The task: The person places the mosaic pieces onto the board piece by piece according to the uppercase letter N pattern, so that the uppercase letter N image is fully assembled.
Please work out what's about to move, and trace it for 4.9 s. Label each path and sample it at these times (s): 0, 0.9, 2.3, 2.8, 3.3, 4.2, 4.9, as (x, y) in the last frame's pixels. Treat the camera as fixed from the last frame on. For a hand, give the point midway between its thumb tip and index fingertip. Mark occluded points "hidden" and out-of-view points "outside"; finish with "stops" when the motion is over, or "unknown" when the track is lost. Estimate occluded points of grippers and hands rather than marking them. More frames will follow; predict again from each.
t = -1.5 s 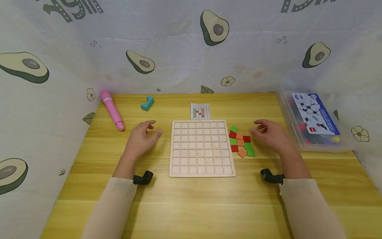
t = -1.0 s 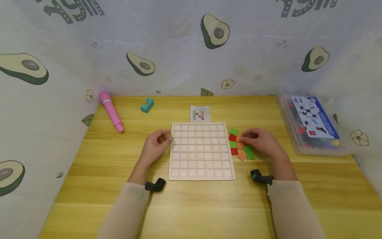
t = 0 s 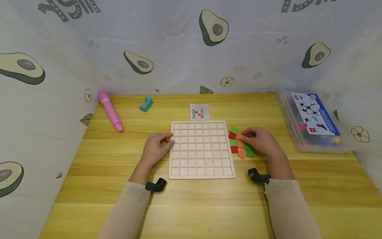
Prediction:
orange square tile: (239, 137) (238, 136) (207, 138) stops
right hand: (249, 136) (248, 133) (215, 136) (215, 137) (224, 135) (249, 144) (249, 145)

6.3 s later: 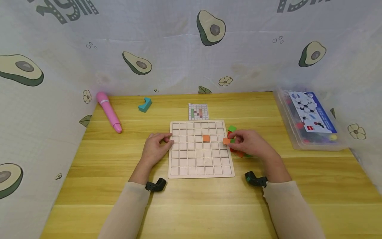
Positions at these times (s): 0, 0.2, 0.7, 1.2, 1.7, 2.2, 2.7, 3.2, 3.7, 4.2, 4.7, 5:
orange square tile: (227, 141) (218, 142) (207, 145) stops
orange square tile: (241, 154) hidden hidden hidden hidden (240, 152) (241, 151) (242, 151) (242, 149) (233, 150) (220, 152) (217, 152)
right hand: (235, 144) (227, 145) (216, 147) (217, 147) (237, 147) (247, 152) (249, 152) (250, 152) (251, 152) (243, 153) (228, 154) (225, 154)

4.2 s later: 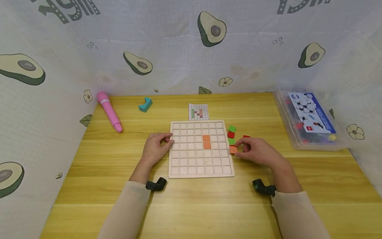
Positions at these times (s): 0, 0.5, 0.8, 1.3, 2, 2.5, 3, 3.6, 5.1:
orange square tile: (233, 150) (220, 152) (217, 152) (209, 152) stops
right hand: (243, 153) (228, 154) (225, 154) (218, 154) (217, 156) (228, 148) (249, 138) (256, 139) (259, 138)

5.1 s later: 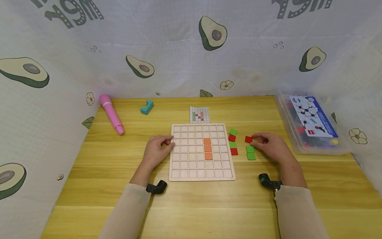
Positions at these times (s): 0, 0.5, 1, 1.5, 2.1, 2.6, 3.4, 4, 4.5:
red square tile: (248, 139) (248, 139) (244, 138) (228, 146) (213, 160) (211, 164) stops
right hand: (260, 141) (259, 141) (254, 140) (239, 149) (224, 163) (221, 167) (220, 165) (242, 149) (244, 152)

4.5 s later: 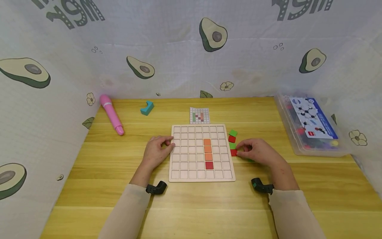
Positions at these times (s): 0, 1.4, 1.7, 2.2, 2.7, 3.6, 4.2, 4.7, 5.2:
red square tile: (234, 153) (235, 153) (235, 153) (229, 152) (218, 154) (202, 157) stops
right hand: (244, 153) (245, 155) (246, 155) (241, 155) (229, 157) (212, 160) (210, 159) (219, 149) (228, 144)

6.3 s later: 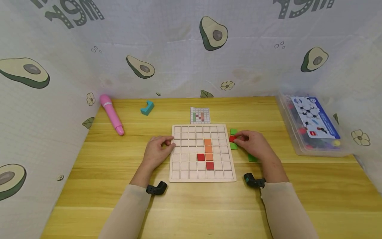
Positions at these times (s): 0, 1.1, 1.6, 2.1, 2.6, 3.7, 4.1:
red square tile: (232, 139) (233, 139) (233, 139) (233, 139) (233, 139) (230, 138) (220, 140)
right hand: (242, 139) (244, 140) (244, 139) (244, 140) (244, 140) (241, 141) (231, 143)

